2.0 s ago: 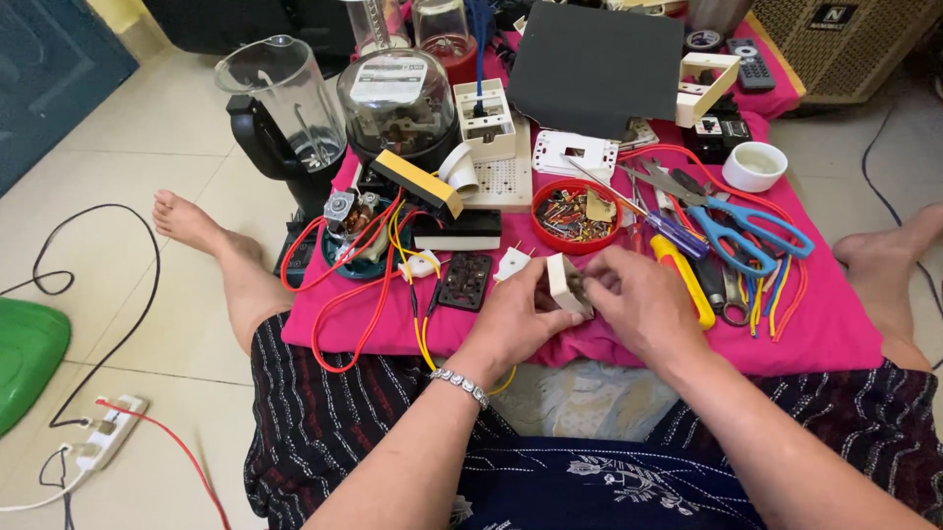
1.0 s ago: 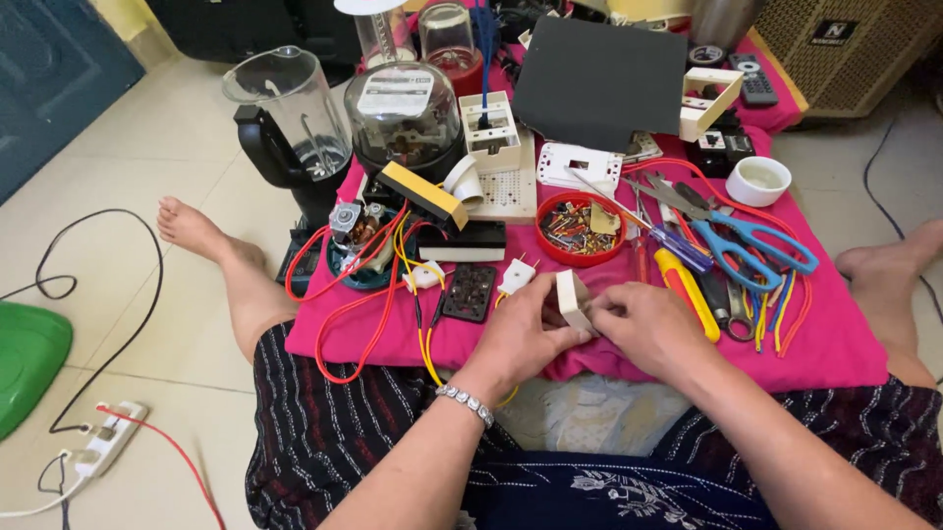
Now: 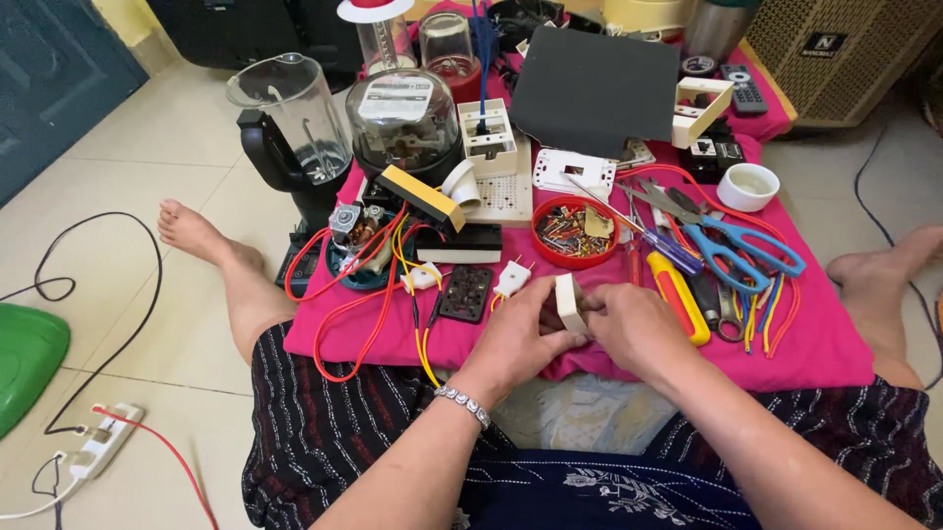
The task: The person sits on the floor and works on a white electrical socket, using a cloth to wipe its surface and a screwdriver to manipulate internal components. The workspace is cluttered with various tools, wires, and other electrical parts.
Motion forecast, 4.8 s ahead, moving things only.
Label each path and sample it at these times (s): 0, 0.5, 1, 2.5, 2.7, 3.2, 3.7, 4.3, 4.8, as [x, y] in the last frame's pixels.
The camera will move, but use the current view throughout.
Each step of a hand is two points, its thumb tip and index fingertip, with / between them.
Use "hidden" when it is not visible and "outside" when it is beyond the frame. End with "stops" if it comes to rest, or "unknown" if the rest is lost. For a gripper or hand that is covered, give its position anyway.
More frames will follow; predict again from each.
white electrical socket: [569, 305] [566, 309] [583, 332] [573, 310] [572, 310] [570, 307] stops
small gray cloth: [584, 303] [583, 304] hidden [588, 304] [610, 301] [585, 311] [589, 305] [593, 298] [593, 298]
left hand: [576, 343]/[566, 282] [573, 335]/[574, 280] [585, 378]/[586, 280] [589, 353]/[567, 276] [587, 351]/[565, 274] [585, 347]/[567, 268] [585, 345]/[563, 270] [580, 343]/[561, 268] [578, 341]/[556, 267]
right hand: [590, 322]/[586, 316] [589, 315]/[587, 307] [587, 329]/[581, 323] [588, 293]/[590, 289] [608, 295]/[610, 280] [583, 296]/[587, 285] [573, 310]/[579, 286] [657, 237]/[645, 226] [649, 237]/[669, 251]

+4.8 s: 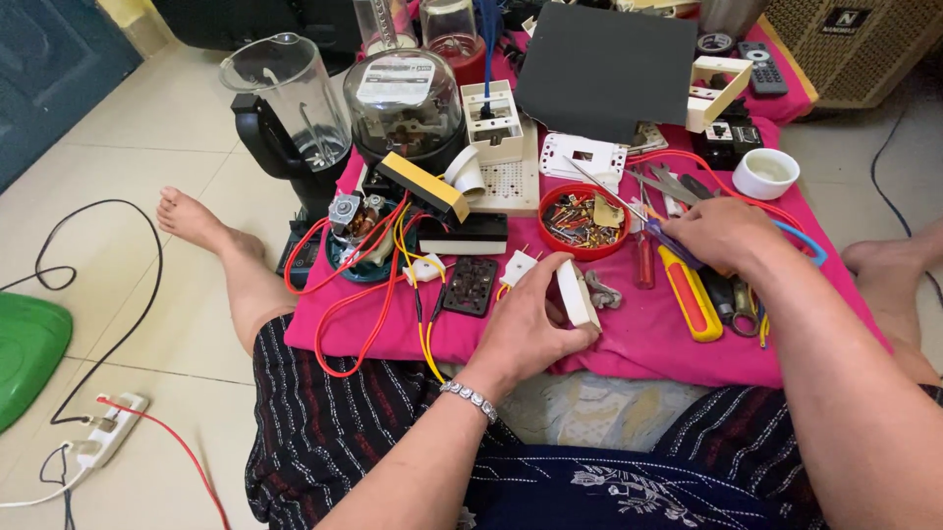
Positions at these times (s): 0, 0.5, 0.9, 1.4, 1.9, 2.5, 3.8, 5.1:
small gray cloth: [603, 291] [603, 291] [602, 295] [630, 280] [615, 286] [599, 294] [591, 303] [593, 295]
small orange screwdriver: hidden [620, 279] [628, 305] [657, 284] [644, 292] [628, 302] hidden hidden
right hand: [663, 225]/[684, 240] [653, 300]/[640, 288] [651, 318]/[633, 299] [682, 302]/[650, 274] [624, 325]/[586, 297] [651, 319]/[622, 297] [614, 323]/[593, 317] [607, 304]/[594, 296]

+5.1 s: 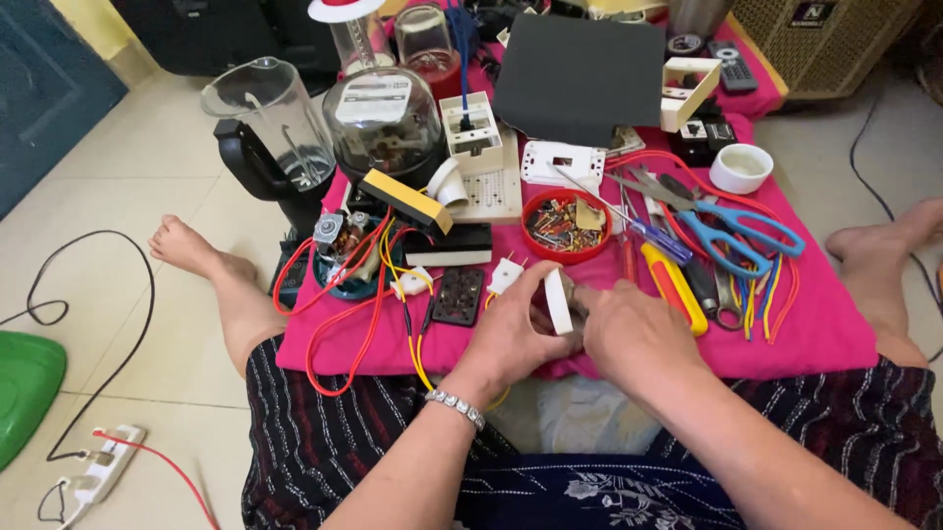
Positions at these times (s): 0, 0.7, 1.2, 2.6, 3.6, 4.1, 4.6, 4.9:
white electrical socket: [560, 303] [559, 306] [560, 304] [560, 302] [572, 290] [578, 278] [573, 294] [577, 294]
small gray cloth: [578, 306] [576, 304] [576, 308] [577, 305] [579, 318] [580, 309] [598, 303] [595, 311]
left hand: [583, 347]/[563, 272] [578, 350]/[559, 275] [579, 349]/[559, 273] [582, 345]/[558, 269] [579, 308]/[576, 269] [576, 280]/[587, 250] [564, 320]/[571, 259] [583, 335]/[578, 264]
right hand: [591, 315]/[579, 307] [596, 329]/[567, 317] [599, 334]/[575, 310] [605, 328]/[572, 314] [612, 340]/[586, 348] [606, 338]/[586, 343] [632, 330]/[612, 337] [624, 336]/[602, 339]

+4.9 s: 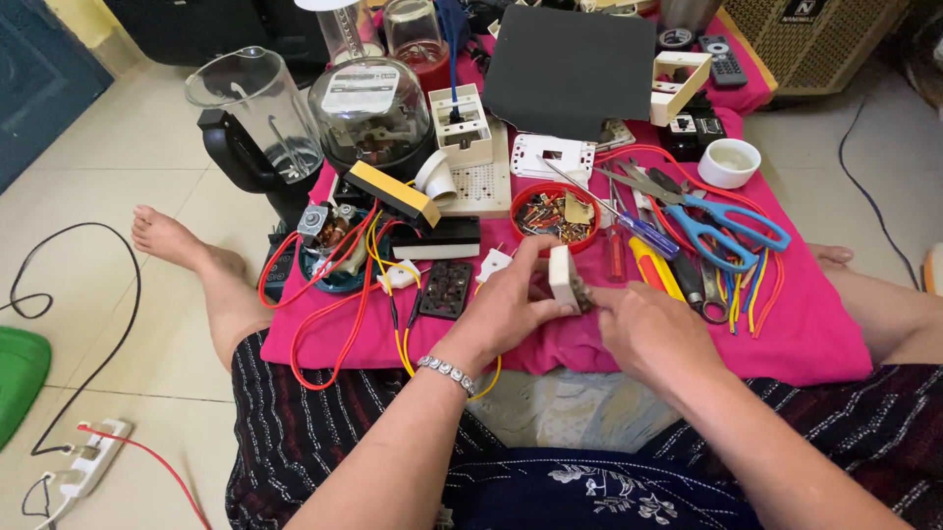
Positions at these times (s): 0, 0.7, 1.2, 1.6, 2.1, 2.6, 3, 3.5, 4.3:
small gray cloth: [581, 294] [583, 298] [567, 306] [562, 305] [576, 296] [567, 296] [576, 297] [579, 299] [570, 294]
small orange screwdriver: hidden hidden [580, 319] [576, 317] [620, 283] [581, 308] [587, 310] hidden hidden
left hand: [569, 318]/[564, 249] [562, 315]/[573, 267] [555, 313]/[567, 264] [549, 311]/[565, 261] [560, 314]/[559, 259] [564, 314]/[558, 260] [564, 315]/[563, 263] [565, 315]/[562, 263] [548, 314]/[565, 264]
right hand: [610, 319]/[589, 322] [620, 322]/[596, 332] [597, 329]/[569, 323] [596, 332]/[571, 319] [642, 309]/[618, 283] [603, 328]/[576, 315] [612, 324]/[587, 316] [610, 324]/[586, 316] [597, 331]/[566, 321]

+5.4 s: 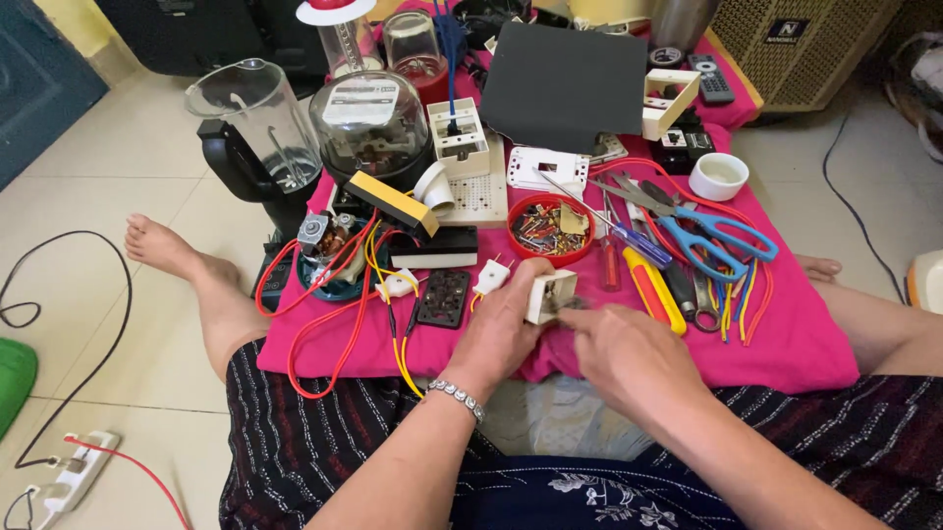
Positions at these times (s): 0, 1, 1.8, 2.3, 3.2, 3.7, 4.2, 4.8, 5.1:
white electrical socket: [550, 296] [562, 298] [584, 280] [585, 282] [583, 277] stops
small gray cloth: [567, 303] [573, 314] [588, 294] [587, 305] [582, 306] [585, 299] [581, 305] [590, 291] [573, 306]
left hand: [549, 323]/[557, 272] [560, 355]/[574, 264] [567, 318]/[590, 261] [565, 317]/[588, 263] [564, 314]/[583, 258] stops
right hand: [587, 337]/[558, 329] [591, 363]/[570, 339] [611, 329]/[587, 316] [610, 346]/[584, 325] [618, 336]/[592, 320] [620, 321]/[598, 298] [616, 337]/[590, 320] [621, 320]/[598, 298] [605, 332]/[580, 313]

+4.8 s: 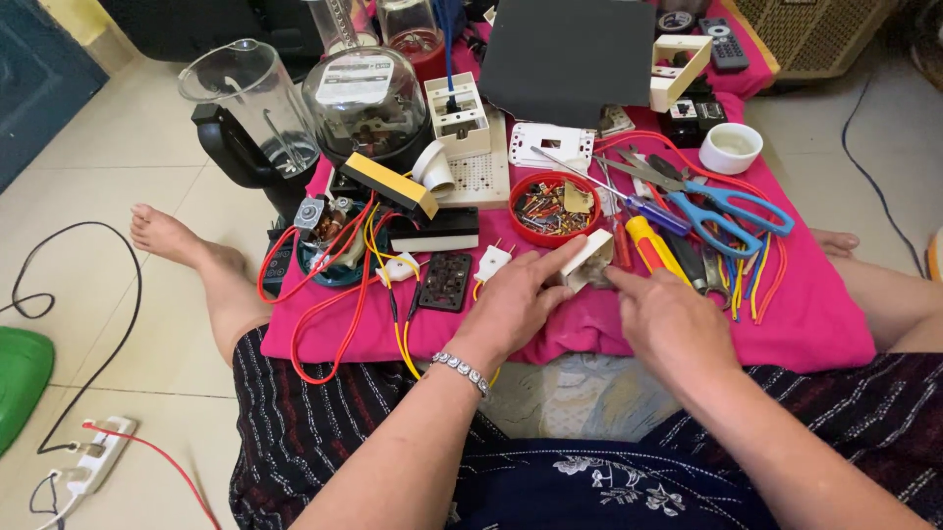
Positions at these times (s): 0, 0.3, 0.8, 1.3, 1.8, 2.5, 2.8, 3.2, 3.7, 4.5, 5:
white electrical socket: [588, 259] [585, 257] [585, 258] [585, 254] [583, 259] [564, 267] [566, 278] [564, 274] [557, 269] stops
small gray cloth: [595, 272] [578, 288] [585, 298] [586, 285] [578, 297] stops
left hand: [569, 299]/[584, 241] [568, 298]/[583, 241] [566, 298]/[583, 240] [564, 299]/[581, 240] [563, 298]/[593, 223] [568, 305]/[556, 246] [562, 319]/[570, 238] [565, 317]/[575, 236] [566, 308]/[565, 236] stops
right hand: [627, 301]/[603, 280] [610, 314]/[585, 295] [615, 306]/[589, 300] [619, 292]/[598, 296] [604, 311]/[582, 309] [608, 311]/[582, 296] [612, 307]/[586, 292] [611, 318]/[584, 302] [606, 314]/[584, 305] stops

